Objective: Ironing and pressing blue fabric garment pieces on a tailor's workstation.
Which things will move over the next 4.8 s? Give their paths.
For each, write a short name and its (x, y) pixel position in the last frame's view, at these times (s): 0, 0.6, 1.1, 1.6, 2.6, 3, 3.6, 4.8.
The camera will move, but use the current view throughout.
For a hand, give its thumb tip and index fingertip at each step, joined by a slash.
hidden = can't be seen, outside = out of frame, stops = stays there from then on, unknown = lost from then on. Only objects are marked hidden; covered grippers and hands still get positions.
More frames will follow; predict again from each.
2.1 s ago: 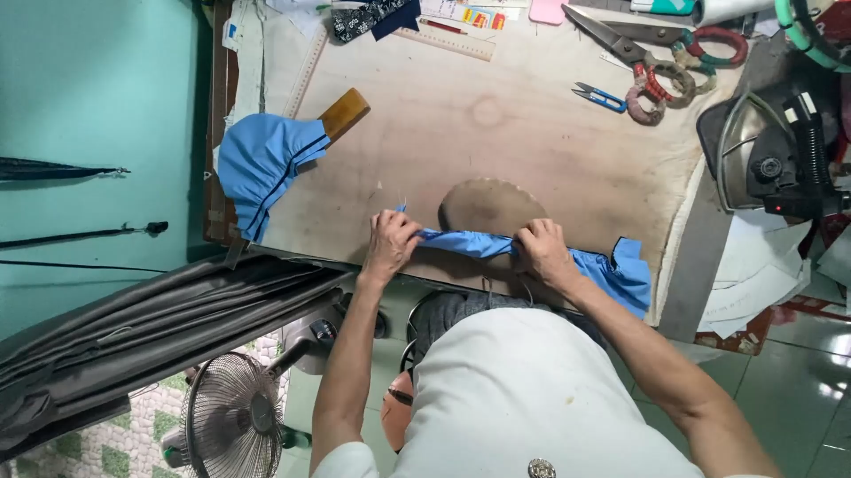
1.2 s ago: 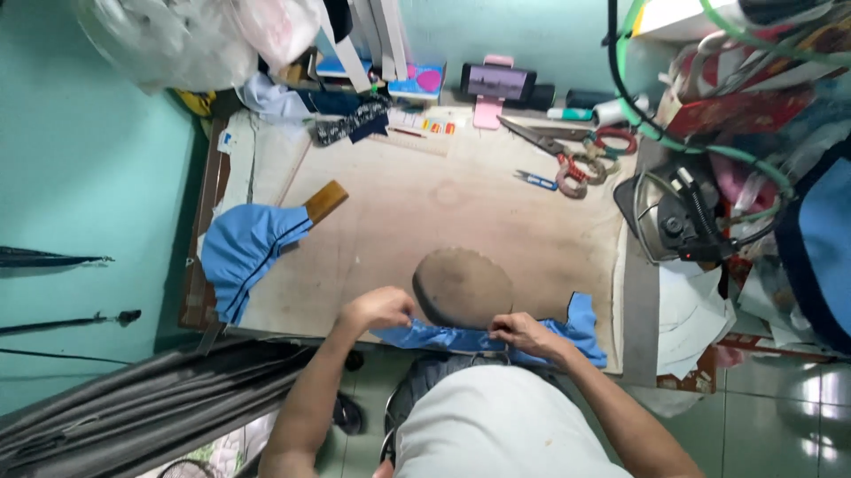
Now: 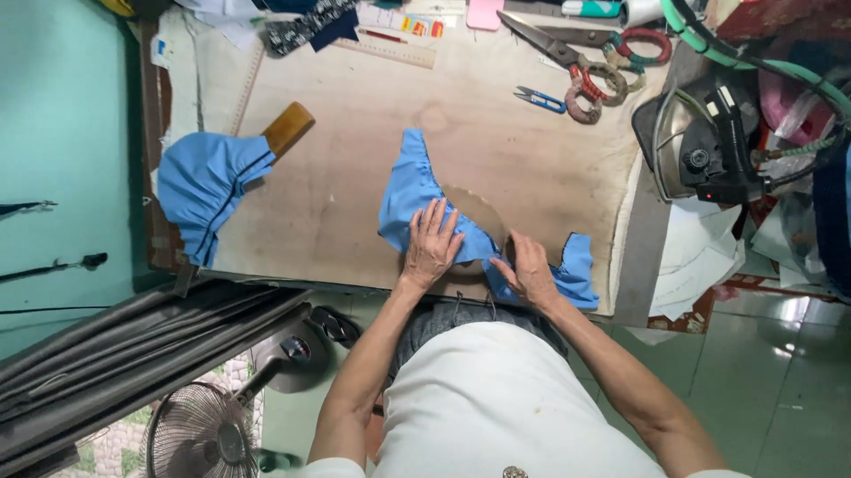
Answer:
blue gathered two-cup garment piece: (476, 244) (480, 244) (478, 242) (473, 238) (433, 223) (425, 227) (439, 235) (458, 243)
steam iron with green hose: (705, 150) (705, 150) (705, 150) (705, 150) (494, 251) (493, 249) (496, 268) (500, 218)
left hand: (466, 234)/(457, 211) (470, 237)/(460, 204) (466, 236)/(456, 202) (455, 233)/(448, 210) (444, 247)/(437, 234) (432, 250)/(426, 236) (403, 223)/(408, 213) (437, 215)/(430, 204)
right hand: (491, 261)/(508, 229) (513, 269)/(518, 245) (560, 252)/(554, 236) (602, 164)/(605, 146) (484, 240)/(502, 226) (482, 257)/(495, 238) (488, 291)/(495, 269) (480, 223)/(500, 206)

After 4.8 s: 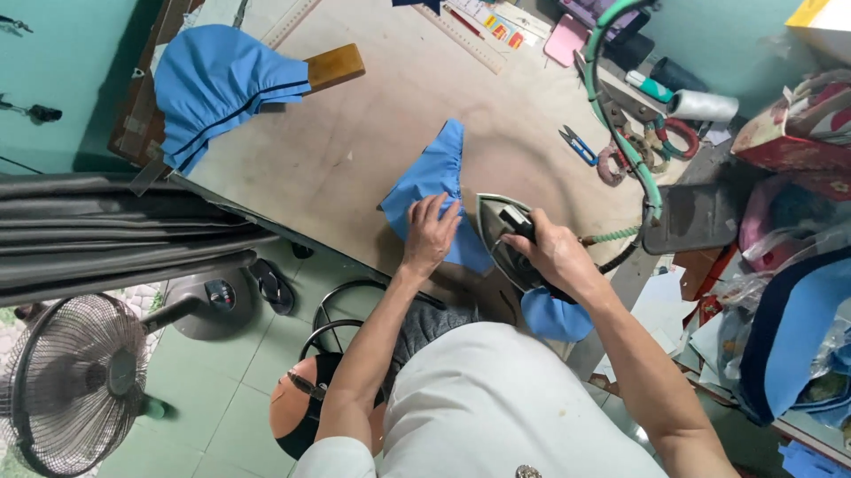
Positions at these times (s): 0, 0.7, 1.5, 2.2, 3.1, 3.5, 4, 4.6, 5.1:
blue gathered two-cup garment piece: (468, 250) (454, 246) (444, 246) (472, 255) (465, 246) (481, 282) (488, 278) (489, 282) (463, 283)
steam iron with green hose: (519, 242) (494, 233) (490, 245) (626, 246) (696, 215) (696, 215) (696, 215) (689, 213) (499, 261)
left hand: (458, 216)/(456, 203) (427, 222)/(426, 224) (420, 235)/(424, 227) (412, 252)/(419, 242) (410, 258)/(417, 250) (460, 254)/(461, 242) (464, 245)/(463, 229) (439, 252)/(433, 244) (439, 253)/(430, 248)
right hand: (503, 240)/(525, 231) (488, 227)/(505, 216) (488, 250)/(505, 237) (622, 217)/(635, 225) (482, 258)/(491, 253) (491, 273)/(503, 247) (526, 231)/(557, 192) (686, 192)/(709, 179) (491, 251)/(504, 238)

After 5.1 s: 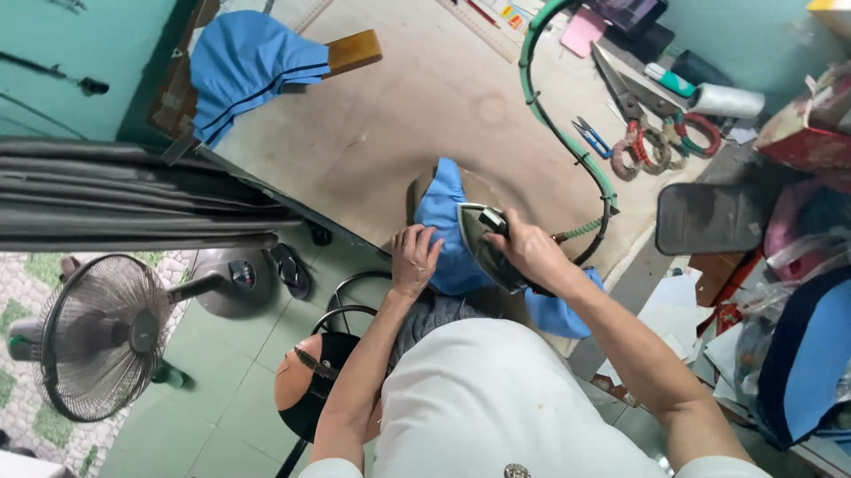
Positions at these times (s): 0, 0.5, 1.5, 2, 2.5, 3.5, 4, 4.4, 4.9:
blue gathered two-cup garment piece: (463, 268) (457, 266) (483, 263) (478, 260) (478, 261) (465, 267) (484, 264) (479, 261) (489, 269)
steam iron with green hose: (499, 247) (498, 243) (491, 207) (456, 181) (475, 184) (497, 238) (505, 217) (438, 189) (595, 216)
left hand: (441, 238)/(433, 231) (432, 224)/(429, 221) (423, 224)/(414, 214) (420, 227)/(409, 216) (425, 229)/(417, 218) (429, 220)/(416, 208) (431, 242)/(420, 228) (416, 235)/(406, 227) (434, 242)/(418, 245)
right hand: (490, 235)/(504, 224) (492, 244)/(509, 233) (484, 210)/(495, 190) (450, 198)/(445, 176) (463, 170)/(481, 158) (495, 243)/(511, 230) (481, 214)/(510, 203) (413, 185)/(434, 164) (579, 185)/(597, 192)

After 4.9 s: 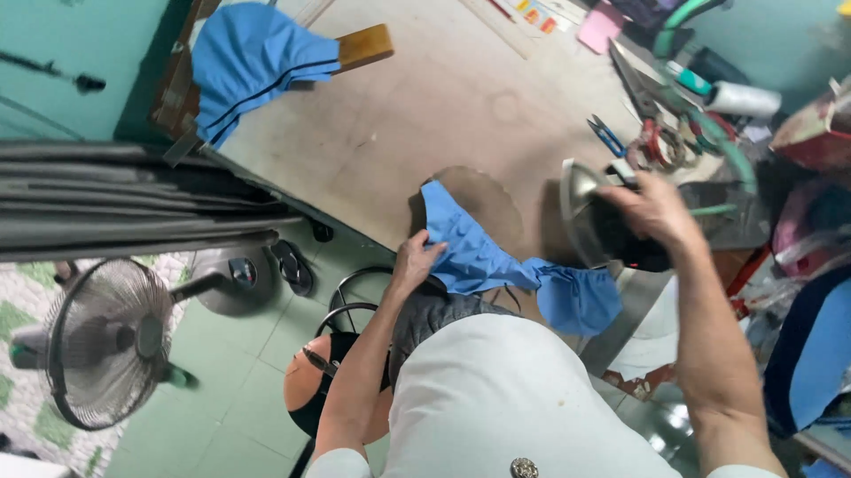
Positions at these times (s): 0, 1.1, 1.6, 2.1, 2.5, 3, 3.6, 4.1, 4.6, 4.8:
blue gathered two-cup garment piece: (503, 270) (421, 194) (480, 135) (460, 146) (447, 148) (454, 152) stops
steam iron with green hose: (614, 219) (739, 225) stops
left hand: (446, 243)/(430, 246) (482, 226)/(479, 216) (462, 109)/(469, 109) (429, 141)/(434, 144) (486, 218)/(488, 210) (494, 236)/(496, 234) (495, 231)/(500, 233) (487, 208)/(492, 206) (481, 217)/(482, 212) (496, 225)/(485, 208)
right hand: (599, 188)/(617, 194) (519, 245)/(523, 226) (558, 204)/(553, 197) (493, 238)/(497, 219) (487, 219)/(497, 210) (503, 196)/(511, 196) (514, 205)/(519, 198) (488, 231)/(499, 217) (486, 244)/(486, 228) (485, 251)/(486, 231)

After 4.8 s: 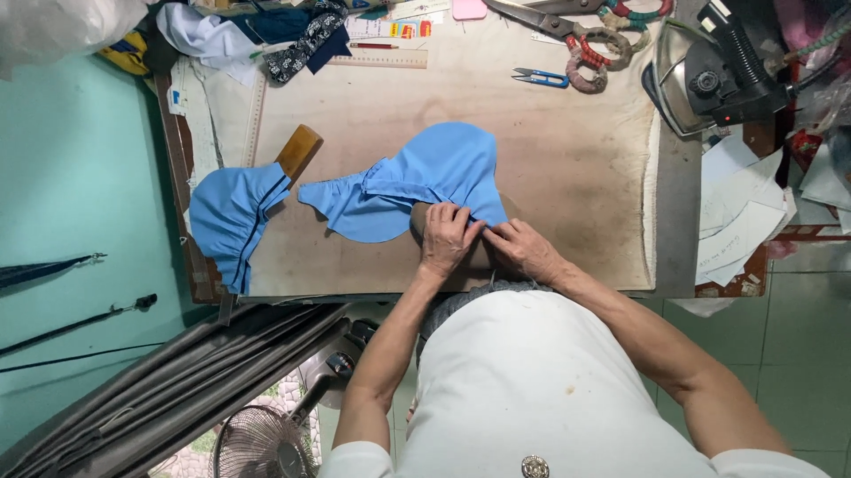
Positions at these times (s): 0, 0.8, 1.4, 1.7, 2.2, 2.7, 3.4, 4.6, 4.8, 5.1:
steam iron with green hose: (714, 76) (714, 76) (714, 76) (714, 76) (706, 73) (547, 228) (503, 228) (593, 248) (687, 144) (726, 83)
left hand: (484, 222)/(467, 213) (493, 235)/(468, 207) (490, 236)/(473, 218) (484, 235)/(470, 218) (483, 236)/(471, 218) (487, 236)/(474, 216) (454, 212)/(458, 207) (457, 214)/(460, 200) (482, 226)/(481, 214) (496, 239)/(495, 227)
right hand: (493, 247)/(482, 231) (494, 265)/(479, 222) (498, 267)/(482, 221) (689, 80)/(758, 59) (705, 44)/(740, 27) (541, 196)/(556, 183) (506, 232)/(512, 209) (585, 243)/(595, 227) (663, 120)/(687, 129) (709, 41)/(732, 52)

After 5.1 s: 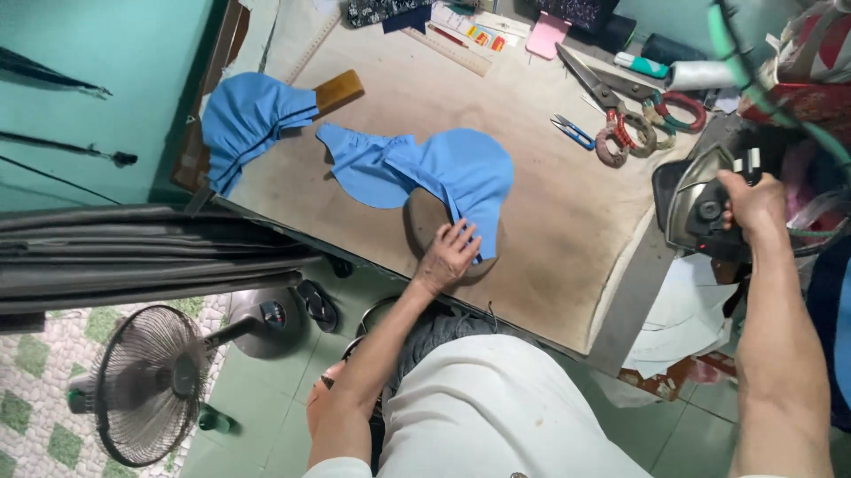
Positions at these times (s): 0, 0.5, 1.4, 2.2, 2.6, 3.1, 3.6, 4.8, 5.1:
steam iron with green hose: (718, 206) (719, 206) (719, 206) (719, 206) (719, 206) (718, 208) (560, 215) (487, 226) (486, 216)
left hand: (476, 250)/(480, 238) (461, 225)/(474, 215) (468, 214)/(469, 204) (475, 230)/(455, 205) (486, 242)/(455, 204) (482, 242)/(452, 202) (485, 246)/(454, 204) (435, 202)/(445, 197) (423, 203)/(435, 194)
right hand: (720, 168)/(733, 186) (495, 222)/(493, 198) (458, 257)/(460, 216) (477, 287)/(475, 242) (513, 267)/(517, 229) (731, 186)/(777, 169) (556, 195)/(563, 177) (482, 230)/(491, 213) (483, 228)/(487, 208)

